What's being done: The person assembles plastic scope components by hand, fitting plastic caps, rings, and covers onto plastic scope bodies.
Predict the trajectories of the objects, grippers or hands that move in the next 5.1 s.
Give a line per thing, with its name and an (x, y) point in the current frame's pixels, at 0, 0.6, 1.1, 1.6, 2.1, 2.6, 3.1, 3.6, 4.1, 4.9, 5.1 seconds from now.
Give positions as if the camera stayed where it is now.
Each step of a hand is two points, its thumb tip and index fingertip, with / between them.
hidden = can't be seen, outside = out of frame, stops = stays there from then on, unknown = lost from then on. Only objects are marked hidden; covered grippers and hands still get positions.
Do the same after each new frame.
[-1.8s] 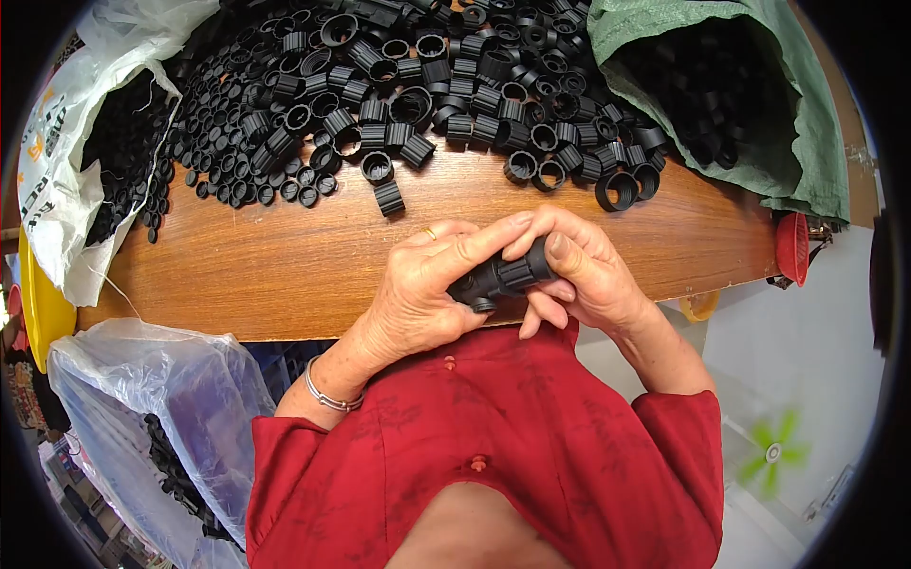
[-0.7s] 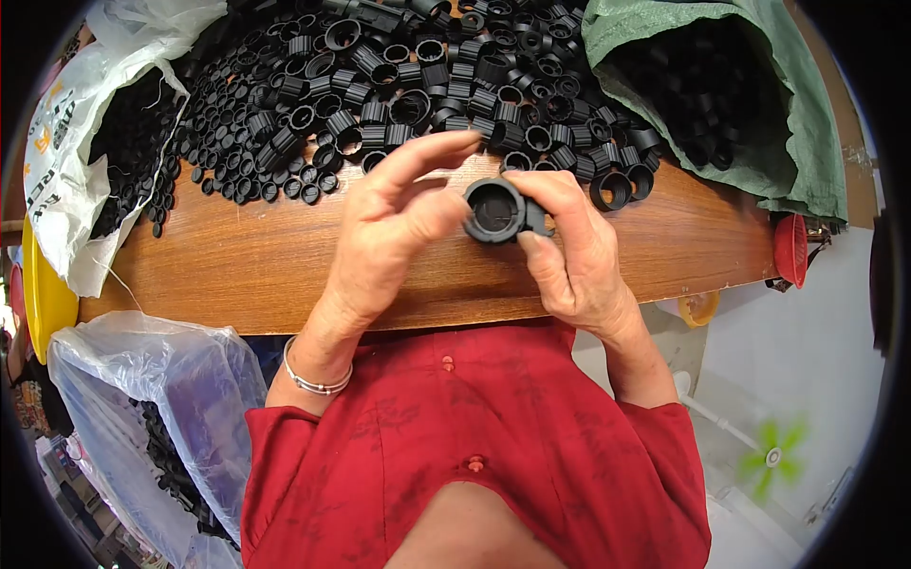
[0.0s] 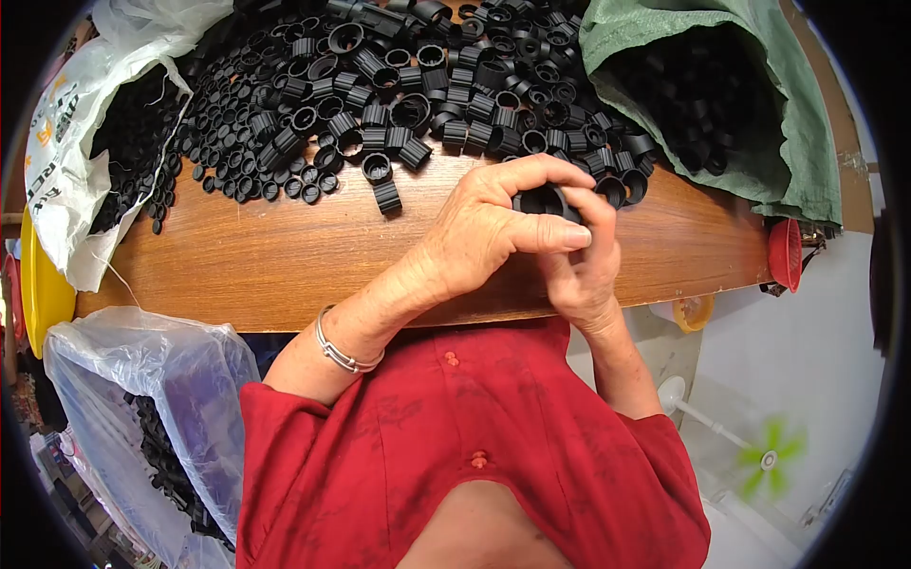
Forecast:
black plastic scope body: (544, 205) (539, 233) (527, 194) (536, 202) (499, 173) (247, 200) (355, 182) (403, 179) (381, 195) (429, 211) (447, 215)
small black cap: hidden hidden hidden hidden hidden hidden hidden (430, 199) (438, 203) (452, 211) (475, 222)
left hand: (574, 235)/(588, 192) (403, 140)/(442, 136) (425, 157)/(452, 152) (487, 243)/(478, 187) (447, 214)/(480, 161) (156, 225)/(243, 127) (309, 152)/(365, 131) (406, 179)/(406, 128) (440, 239)/(398, 144) (431, 224)/(457, 152) (473, 256)/(468, 152)
right hand: (530, 243)/(566, 190) (526, 248)/(562, 196) (536, 214)/(561, 159) (597, 236)/(596, 139) (530, 223)/(581, 143) (321, 208)/(328, 202) (413, 110)/(395, 97) (426, 224)/(436, 195) (433, 264)/(424, 234) (442, 287)/(491, 205) (458, 277)/(488, 188)

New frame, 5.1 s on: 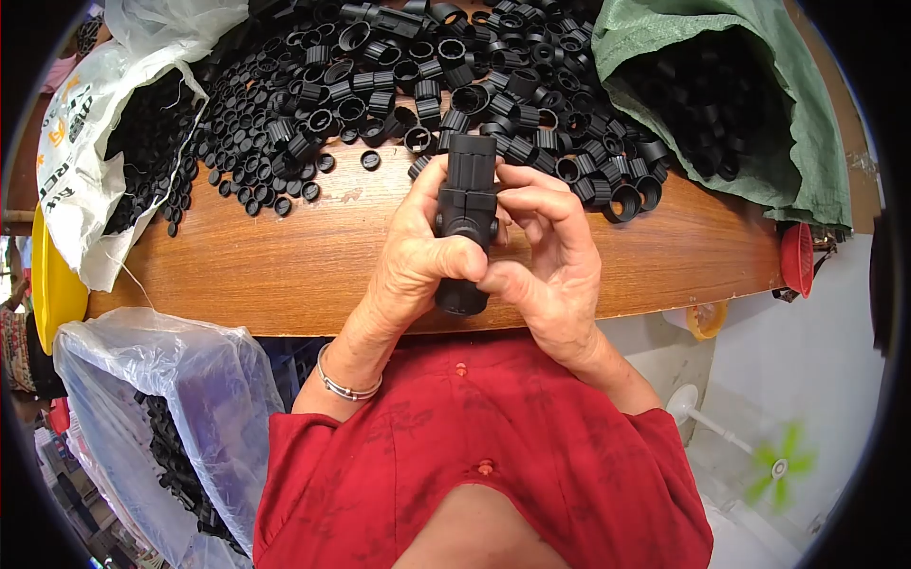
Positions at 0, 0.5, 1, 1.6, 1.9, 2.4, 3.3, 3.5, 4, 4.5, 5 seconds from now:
black plastic scope body: (467, 220) (485, 225) (482, 226) (486, 274) (480, 223) (472, 224) (514, 247) (510, 252) (500, 232) (563, 237) (568, 251)
small black cap: (494, 228) (488, 254) (492, 253) hidden hidden hidden hidden hidden hidden hidden hidden
black slanted lens cover: (448, 14) (448, 14) (448, 14) (448, 14) (449, 14) (450, 13) (538, 220) (535, 222) (477, 151) (509, 240) (494, 233)
left hand: (493, 261)/(486, 159) (453, 194)/(483, 142) (453, 192)/(469, 145) (477, 314)/(533, 241) (500, 289)/(501, 180) (507, 286)/(481, 167) (548, 300)/(532, 220) (535, 302)/(534, 242) (468, 182)/(522, 200) (453, 216)/(441, 237) (437, 200)/(443, 210)
right hand: (477, 282)/(507, 194) (485, 278)/(496, 163) (486, 270)/(488, 167) (539, 268)/(502, 230) (443, 8)/outside (461, 19)/(472, 12) (554, 237)/(553, 243) (549, 236)/(551, 236) (476, 334)/(521, 268) (546, 258)/(569, 207) (547, 274)/(590, 217)

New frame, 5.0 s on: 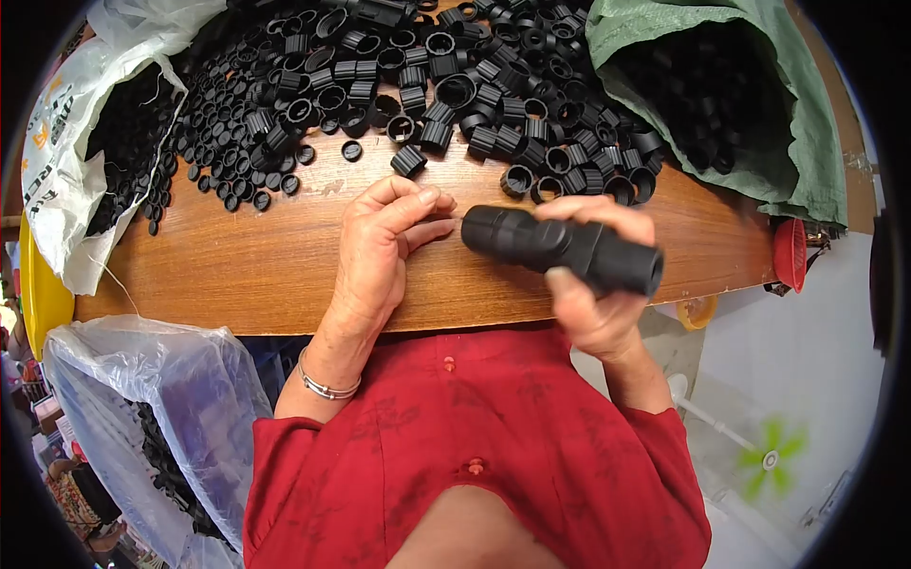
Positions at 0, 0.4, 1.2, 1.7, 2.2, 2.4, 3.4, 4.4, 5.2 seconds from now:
black plastic scope body: (561, 249) (530, 239) (556, 228) (537, 229) (540, 195) (544, 203) (495, 169) hidden hidden
black plastic scope body: (370, 7) (370, 7) (370, 7) (370, 7) (370, 7) (370, 7) (370, 7) (370, 7) outside
black slanted lens cover: (481, 229) (472, 225) (464, 224) (483, 211) (449, 216) (451, 224) (407, 185) hidden hidden
left hand: (421, 192)/(428, 202) (419, 190)/(428, 192) (488, 263)/(486, 185) (432, 214)/(441, 170) (497, 257)/(479, 175) (499, 261)/(470, 177) (431, 187)/(445, 167) (455, 208)/(466, 192) (449, 203)/(461, 184)
right hand: (537, 273)/(585, 213) (500, 254)/(532, 204) (538, 251)/(581, 180) (509, 239)/(540, 199) (558, 213)/(561, 150) (574, 217)/(567, 149) (581, 110)/(551, 113) (270, 132)/(269, 103) (401, 4)/outside

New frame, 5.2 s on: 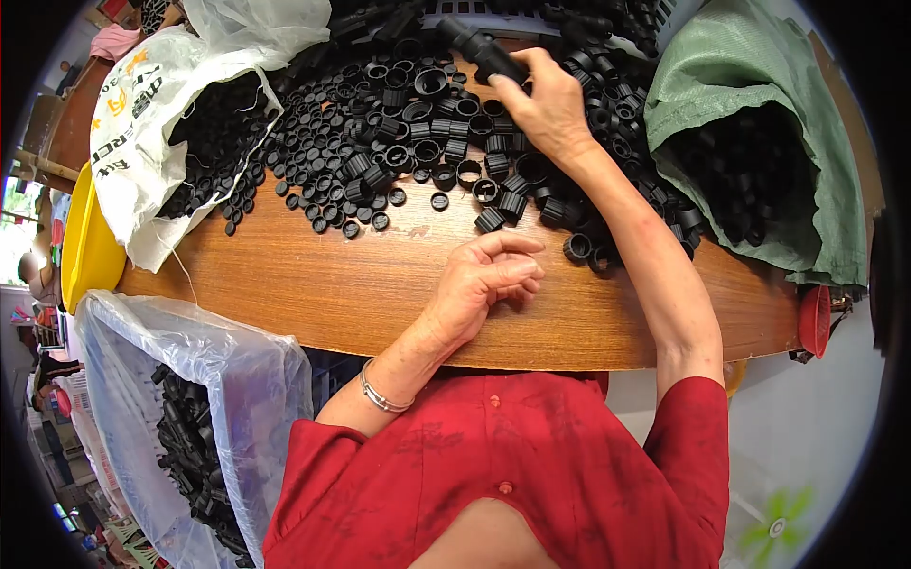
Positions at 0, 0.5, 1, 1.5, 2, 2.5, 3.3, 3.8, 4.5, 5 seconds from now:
black plastic scope body: (484, 53) (500, 242) (545, 304) (550, 315) (547, 309) (547, 301) (559, 324) (527, 299) (525, 293) (541, 303)
black ribbed sleeve: hidden hidden hidden hidden hidden (623, 229) (582, 303) (542, 256) (539, 251) (561, 272)
thin black plastic ring: hidden hidden hidden hidden (605, 262) (603, 256) (603, 256) (604, 257) (570, 272) (570, 272)
left hand: (525, 261)/(534, 246) (507, 273)/(520, 214) (521, 332)/(569, 298) (510, 336)/(572, 315) (546, 343)/(568, 298) (549, 328)/(565, 288) (562, 365)/(583, 282) (547, 335)/(536, 242) (547, 326)/(532, 237) (550, 352)/(559, 249)
right hand: (497, 78)/(515, 62) (523, 263)/(526, 280) (582, 271)/(571, 225) (581, 296)/(572, 241) (621, 265)/(617, 254) (616, 243)/(629, 220) (579, 320)/(583, 299) (611, 268)/(619, 263) (614, 249)/(620, 242) (603, 268)/(610, 254)

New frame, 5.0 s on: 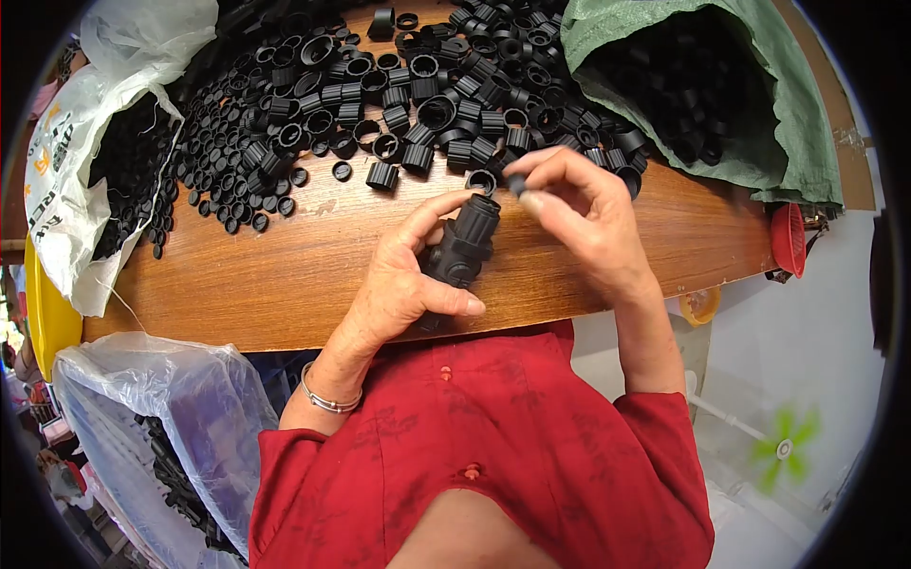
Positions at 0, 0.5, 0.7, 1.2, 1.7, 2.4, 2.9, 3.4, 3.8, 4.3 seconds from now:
black plastic scope body: (457, 260) (480, 277) (488, 287) (498, 295) (502, 294) (532, 261) (564, 219) (559, 207) (542, 207) (518, 216)
black ribbed sleeve: (477, 220) (500, 264) (508, 278) (513, 284) (518, 281) (502, 219) (513, 227) (504, 232) (486, 223) (450, 204)
black eyepiece ring: (517, 184) (524, 253) (531, 269) (534, 272) (538, 271) (491, 204) (500, 227) (484, 239) (461, 233) (423, 203)
left hand: (481, 314)/(473, 195) (475, 313)/(489, 192) (476, 309)/(506, 205) (486, 310)/(530, 228) (494, 313)/(538, 230) (499, 253)/(496, 216) (484, 249)/(484, 250) (490, 244)/(489, 212) (481, 258)/(472, 199) (442, 229)/(431, 176)
right hand: (525, 208)/(532, 190) (520, 260)/(491, 248) (536, 255)/(496, 258) (542, 250)/(500, 261) (547, 245)/(510, 255) (515, 283)/(551, 254) (557, 239)/(595, 164) (579, 215)/(606, 144) (569, 219)/(595, 156) (518, 257)/(572, 163)

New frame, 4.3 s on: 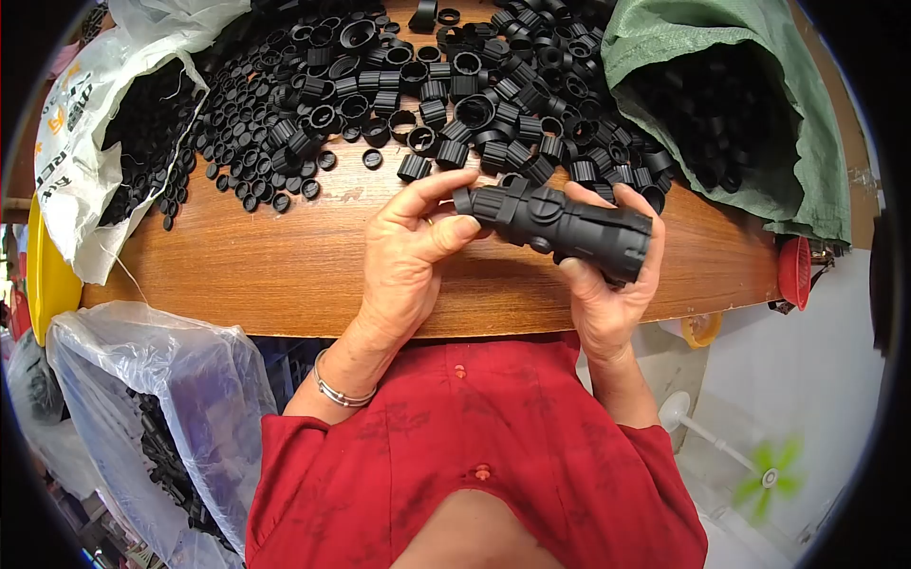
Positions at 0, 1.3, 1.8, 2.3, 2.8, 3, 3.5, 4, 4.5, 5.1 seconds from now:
black plastic scope body: (558, 225) (522, 236) (511, 259) (551, 208) (394, 192) (307, 184) (321, 192) (413, 214) (442, 223) (434, 261)
black ribbed sleeve: (492, 205) hidden hidden (499, 193) (360, 136) (270, 143) (287, 146) (406, 154) (432, 161) (425, 199)
black eyepiece ring: (465, 201) hidden hidden (485, 193) (349, 123) (257, 131) (276, 131) hidden hidden hidden
small black cap: (373, 158) (373, 158) (373, 158) (373, 158) (373, 158) (373, 158) (364, 143) (435, 219) (478, 253) (480, 283)
left hand: (481, 229)/(473, 175) (538, 271)/(562, 196) (524, 287)/(546, 233) (458, 195)/(462, 163) (360, 174)/(388, 145) (246, 172)/(296, 140) (257, 172)/(316, 145) (394, 171)/(425, 158) (450, 221)/(454, 159) (431, 312)/(458, 197)
right hand: (556, 265)/(614, 179) (519, 272)/(521, 210) (502, 281)/(512, 219) (535, 232)/(592, 171) (470, 251)/(473, 217) (446, 185)/(434, 170) (377, 149)/(375, 147) (431, 234)/(448, 215) (485, 251)/(491, 240) (494, 286)/(494, 263)

